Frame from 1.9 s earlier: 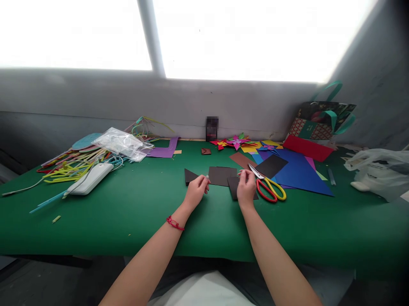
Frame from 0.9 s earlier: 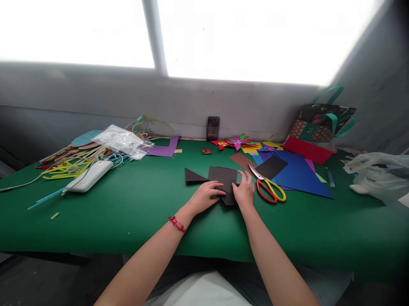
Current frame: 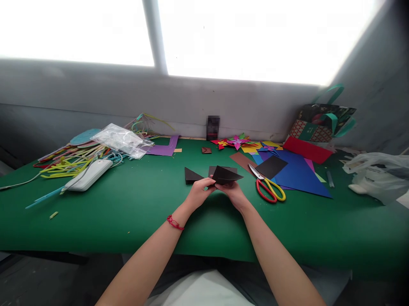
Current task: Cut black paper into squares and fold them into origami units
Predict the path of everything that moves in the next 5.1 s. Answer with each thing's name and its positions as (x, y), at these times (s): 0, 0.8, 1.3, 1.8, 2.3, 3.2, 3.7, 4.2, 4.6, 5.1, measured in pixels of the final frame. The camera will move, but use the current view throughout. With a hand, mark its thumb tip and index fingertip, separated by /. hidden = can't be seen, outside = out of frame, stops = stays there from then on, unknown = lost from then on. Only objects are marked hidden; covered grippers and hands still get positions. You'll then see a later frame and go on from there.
black paper folded into a triangle: (225, 175) (219, 184) stops
left hand: (217, 187)/(220, 184) (213, 180)/(211, 183) (211, 179)/(209, 184) (211, 179)/(211, 182) (211, 179)/(211, 183) stops
right hand: (218, 185)/(215, 175) (218, 184)/(214, 179) (221, 180)/(218, 178) (221, 180)/(219, 178) (221, 181)/(219, 178) (221, 180)/(218, 179) (228, 174)/(221, 182) (230, 175)/(225, 177) (234, 173)/(224, 175) (234, 173)/(228, 180)

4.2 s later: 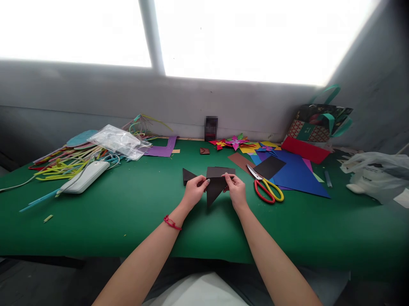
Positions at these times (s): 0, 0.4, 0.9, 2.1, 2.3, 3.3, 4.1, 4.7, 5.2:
black paper folded into a triangle: (215, 187) (215, 187) (214, 187) (214, 183) (213, 182) (211, 181) (209, 179) (213, 173) (231, 174)
left hand: (209, 180)/(208, 186) (209, 180)/(208, 186) (209, 180)/(207, 187) (206, 179)/(204, 184) (205, 177)/(203, 183) (203, 176)/(202, 182) (201, 175)/(200, 181) (209, 180)/(208, 183) (194, 184)/(199, 172)
right hand: (228, 175)/(223, 178) (232, 174)/(222, 176) (232, 174)/(226, 180) (212, 187)/(208, 200) (211, 188)/(206, 199) (208, 192)/(208, 202) (205, 199)/(207, 202) (216, 181)/(217, 189) (236, 174)/(237, 184)

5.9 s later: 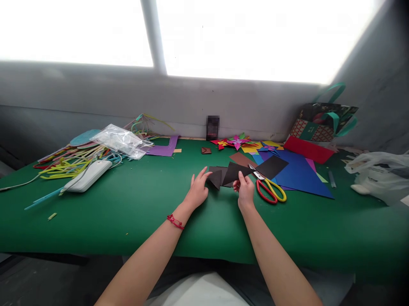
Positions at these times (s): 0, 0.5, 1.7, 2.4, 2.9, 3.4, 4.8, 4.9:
black paper folded into a triangle: (233, 173) (210, 187) (222, 177) (220, 179) stops
black paper folded into a triangle: (215, 178) hidden (225, 162) stops
left hand: (202, 187)/(212, 173) (195, 182)/(201, 181) (205, 177)/(207, 175) (216, 184)/(218, 192) (214, 182)/(216, 190) stops
right hand: (241, 173)/(240, 182) (216, 184)/(217, 191) (229, 174)/(230, 183) (227, 176)/(224, 192) (222, 179)/(221, 190) (232, 173)/(223, 184) (237, 173)/(223, 172) (237, 173)/(223, 172)

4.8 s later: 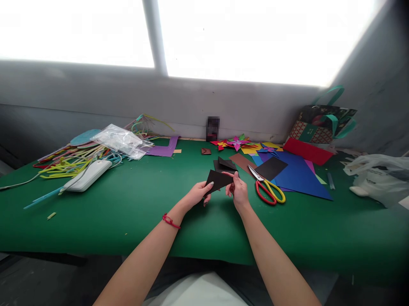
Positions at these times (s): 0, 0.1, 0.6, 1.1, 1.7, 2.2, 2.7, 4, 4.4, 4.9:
left hand: (214, 183)/(216, 190) (215, 185)/(215, 191) (214, 184)/(214, 190) (213, 184)/(212, 191) (214, 183)/(214, 189) (215, 184)/(218, 192) (217, 189)/(221, 192) (219, 192)/(222, 201) (217, 186)/(222, 202) (218, 189)/(227, 200)
right hand: (237, 174)/(223, 173) (237, 174)/(223, 173) (225, 177)/(224, 188) (225, 177)/(225, 187) (230, 174)/(222, 176) (225, 177)/(220, 181) (229, 175)/(224, 181) (231, 174)/(224, 178) (237, 174)/(229, 175) (238, 173)/(232, 178)

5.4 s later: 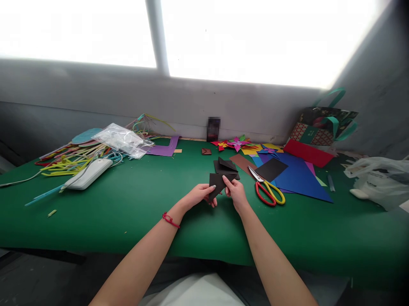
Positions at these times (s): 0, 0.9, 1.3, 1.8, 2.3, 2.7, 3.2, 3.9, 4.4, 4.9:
black paper folded into a triangle: (217, 184) (208, 180) (210, 180) (210, 181) (210, 185) (212, 188) (206, 181) (208, 181) stops
left hand: (215, 184)/(220, 193) (207, 177)/(207, 178) (208, 179)/(207, 174) (210, 179)/(214, 178) (212, 181)/(214, 182) (214, 186)/(211, 193) (206, 177)/(206, 186) (208, 180)/(211, 182) (212, 181)/(216, 178) (213, 182)/(217, 179)
right hand: (226, 177)/(227, 187) (218, 183)/(215, 181) (226, 178)/(224, 175) (229, 177)/(228, 174) (227, 177)/(226, 176) (222, 181)/(222, 185) (220, 183)/(216, 178) (214, 190)/(211, 185) (216, 186)/(215, 186) (218, 183)/(221, 190)

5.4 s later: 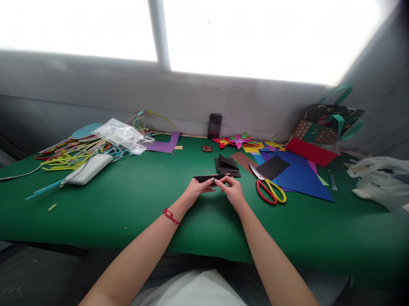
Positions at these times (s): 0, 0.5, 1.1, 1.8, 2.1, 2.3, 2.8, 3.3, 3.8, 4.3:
left hand: (214, 180)/(216, 177) (214, 179)/(216, 178) (213, 179)/(215, 179) (210, 177)/(211, 176) (210, 177)/(210, 179) (211, 178)/(211, 181) (212, 178)/(212, 182) (212, 175)/(215, 179) (216, 179)/(210, 193) (214, 178)/(208, 196)
right hand: (218, 181)/(219, 186) (217, 181)/(219, 187) (217, 180)/(219, 187) (218, 179)/(223, 172) (217, 178)/(218, 179) (214, 180)/(211, 188) (214, 180)/(212, 189) (217, 178)/(215, 188) (217, 178)/(217, 193) (217, 179)/(218, 195)

